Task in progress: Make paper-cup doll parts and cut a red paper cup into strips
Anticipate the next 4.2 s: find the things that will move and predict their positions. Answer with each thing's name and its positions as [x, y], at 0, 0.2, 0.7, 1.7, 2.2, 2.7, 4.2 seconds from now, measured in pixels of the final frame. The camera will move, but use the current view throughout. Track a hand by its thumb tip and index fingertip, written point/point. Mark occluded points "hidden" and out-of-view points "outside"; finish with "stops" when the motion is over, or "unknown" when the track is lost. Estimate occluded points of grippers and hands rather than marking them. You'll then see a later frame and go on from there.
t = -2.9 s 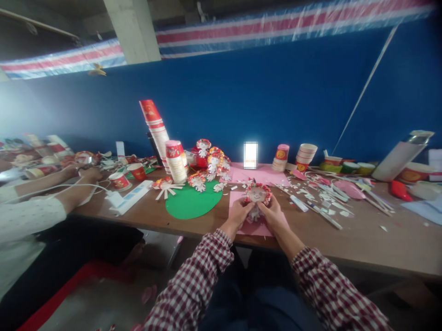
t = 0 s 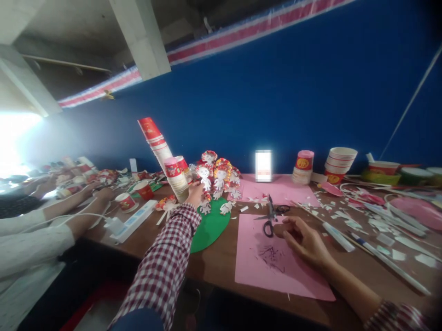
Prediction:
left hand: [207, 184]/[203, 183] [207, 184]/[204, 182] [206, 185]/[205, 183] [190, 211]/[193, 208] [193, 211]/[191, 207] [206, 217]/[205, 213] [225, 209]/[228, 211]
right hand: [283, 233]/[282, 222] [284, 233]/[281, 223] [283, 231]/[282, 222] [299, 222]/[298, 215] stops

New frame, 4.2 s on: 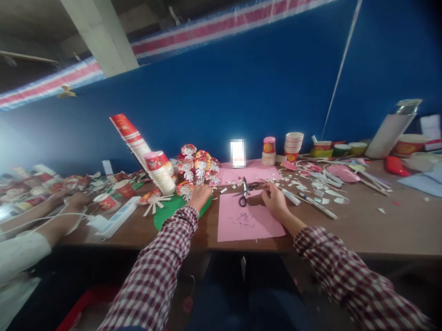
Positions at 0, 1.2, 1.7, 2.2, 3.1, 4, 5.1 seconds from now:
white paper doll body cutout: hidden [208, 195] [209, 194] [209, 194] [222, 195] [233, 211] [235, 209]
left hand: [207, 192]/[210, 194] [207, 192]/[207, 191] [208, 193]/[207, 196] [209, 197]/[209, 193] [219, 196]/[219, 191] [223, 209]/[230, 206] [236, 218]/[240, 214]

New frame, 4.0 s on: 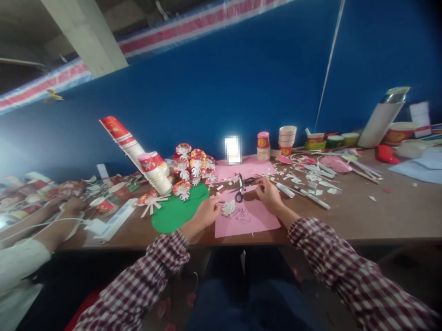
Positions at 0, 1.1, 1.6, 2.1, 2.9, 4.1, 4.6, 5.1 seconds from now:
left hand: [219, 206]/[226, 203] [232, 214]/[236, 210] [233, 214]/[236, 210] [226, 221]/[227, 211] [224, 223]/[224, 214] stops
right hand: [258, 187]/[256, 183] [258, 187]/[256, 184] [258, 187]/[255, 183] [282, 195]/[279, 190] [317, 191]/[315, 191] [320, 194]/[319, 192] stops

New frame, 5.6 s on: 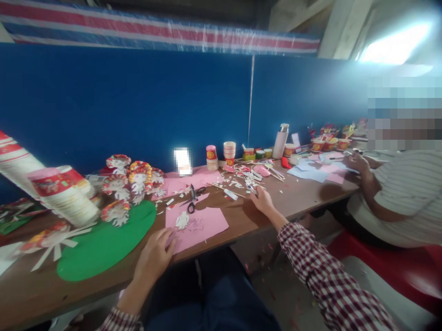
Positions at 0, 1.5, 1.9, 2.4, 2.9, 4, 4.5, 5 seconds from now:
black scissors: [193, 200] [193, 200] [193, 200] [193, 200] [193, 200] [190, 196] [184, 192] [165, 194]
left hand: [177, 239]/[175, 230] [175, 239]/[176, 230] [178, 224]/[175, 224] [183, 224]/[178, 223] [182, 218]/[177, 222] [189, 203]/[184, 202] [180, 200]/[178, 198] [170, 195]/[164, 197]
right hand: [253, 193]/[253, 192] [251, 194]/[252, 193] [251, 194]/[252, 193] [251, 195]/[252, 193] [251, 194]/[252, 192] [251, 195]/[251, 192] [252, 194]/[251, 192] [241, 188]/[243, 189]

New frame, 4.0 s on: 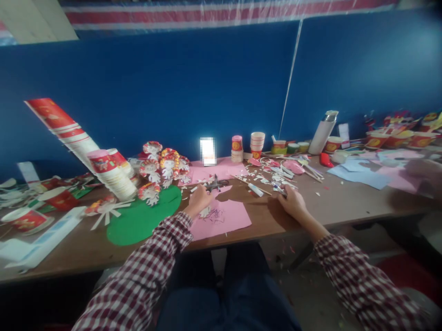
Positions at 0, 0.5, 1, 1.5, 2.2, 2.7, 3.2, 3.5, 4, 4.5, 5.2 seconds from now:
black scissors: [213, 186] [207, 181] [190, 182] [205, 183] [241, 187] [247, 192] [249, 197] stops
red paper cup with gold emblem: [237, 144] [237, 144] [237, 144] [237, 144] [237, 144] [237, 144] [237, 144] [237, 144] [236, 144] [238, 136] [217, 170]
pink paper disc: [237, 137] [237, 137] [237, 137] [237, 137] [237, 137] [237, 137] [237, 137] [237, 137] [236, 138] [240, 128] [221, 160]
left hand: [212, 193]/[207, 191] [204, 189]/[202, 187] [194, 183]/[189, 184] [208, 186]/[205, 186] [245, 189]/[242, 185] [253, 191]/[251, 193] [246, 195]/[250, 196] [239, 205]/[244, 196] [234, 203]/[238, 197] [232, 199]/[236, 193] [215, 182]/[217, 181]
right hand: [280, 194]/[279, 190] [280, 193]/[279, 190] [268, 184]/[270, 185] [257, 179]/[260, 179] stops

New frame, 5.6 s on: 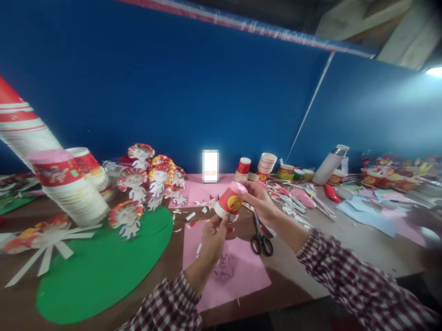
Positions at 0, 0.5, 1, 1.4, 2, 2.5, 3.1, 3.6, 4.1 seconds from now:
red paper cup with gold emblem: [231, 200] [231, 204] [234, 208] [236, 208] [234, 206] [252, 182] [245, 214] [248, 214] [248, 214]
red patterned paper cup: [222, 212] [222, 213] [225, 215] [226, 215] [225, 214] [230, 208] [228, 202] [232, 206] [236, 209]
pink paper disc: [238, 188] [256, 183] [254, 188] hidden hidden hidden hidden hidden hidden
pink paper disc: hidden hidden hidden hidden hidden [238, 196] [231, 188] [239, 192] [265, 180]
left hand: [229, 215]/[231, 211] [229, 216]/[231, 214] [230, 218]/[232, 221] [231, 218]/[233, 217] [231, 217]/[234, 219] [228, 215]/[230, 215] [221, 211]/[221, 208] [226, 214]/[227, 214] [227, 214]/[228, 215]
right hand: [240, 192]/[237, 184] [254, 179]/[254, 179] [254, 185]/[252, 189] [289, 177]/[287, 184] [245, 197]/[239, 192] [260, 175]/[254, 177] [244, 214]/[243, 199] [248, 203]/[242, 198] [276, 180]/[273, 178]

